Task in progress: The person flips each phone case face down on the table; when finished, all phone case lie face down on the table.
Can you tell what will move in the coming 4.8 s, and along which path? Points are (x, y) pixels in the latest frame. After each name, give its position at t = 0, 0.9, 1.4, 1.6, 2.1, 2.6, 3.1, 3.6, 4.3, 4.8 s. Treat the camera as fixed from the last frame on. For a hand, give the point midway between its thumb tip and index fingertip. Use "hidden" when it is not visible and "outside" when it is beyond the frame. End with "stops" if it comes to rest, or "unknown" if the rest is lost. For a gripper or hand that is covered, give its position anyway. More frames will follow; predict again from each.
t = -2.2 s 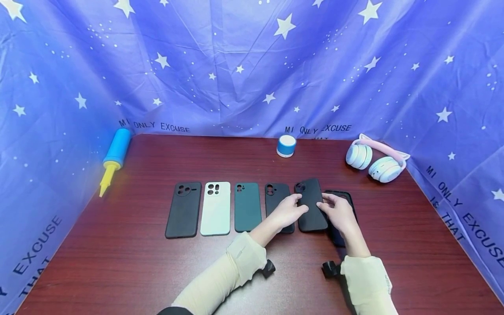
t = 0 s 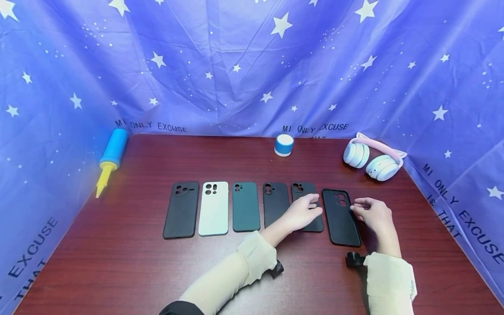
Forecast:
large black phone case: (342, 217) (339, 211) (339, 210) (339, 210) (339, 209) (340, 209) (338, 208) (338, 206) (335, 200) (336, 197)
left hand: (325, 202) (334, 208) (335, 209) (335, 209) (335, 207) (335, 208) (333, 205) (334, 203) (335, 198) (339, 208)
right hand: (358, 206) (354, 201) (354, 200) (354, 200) (354, 200) (353, 200) (351, 196) (344, 196) (338, 190) (345, 188)

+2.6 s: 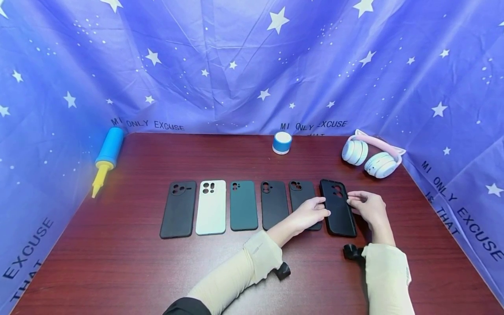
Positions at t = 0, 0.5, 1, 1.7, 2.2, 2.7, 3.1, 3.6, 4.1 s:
large black phone case: (338, 207) (336, 206) (336, 204) (333, 199) (334, 196) (338, 201) (337, 203) stops
right hand: (351, 198) (349, 194) (342, 194) (336, 188) (343, 186) (352, 194) (353, 201) (353, 207) (354, 208)

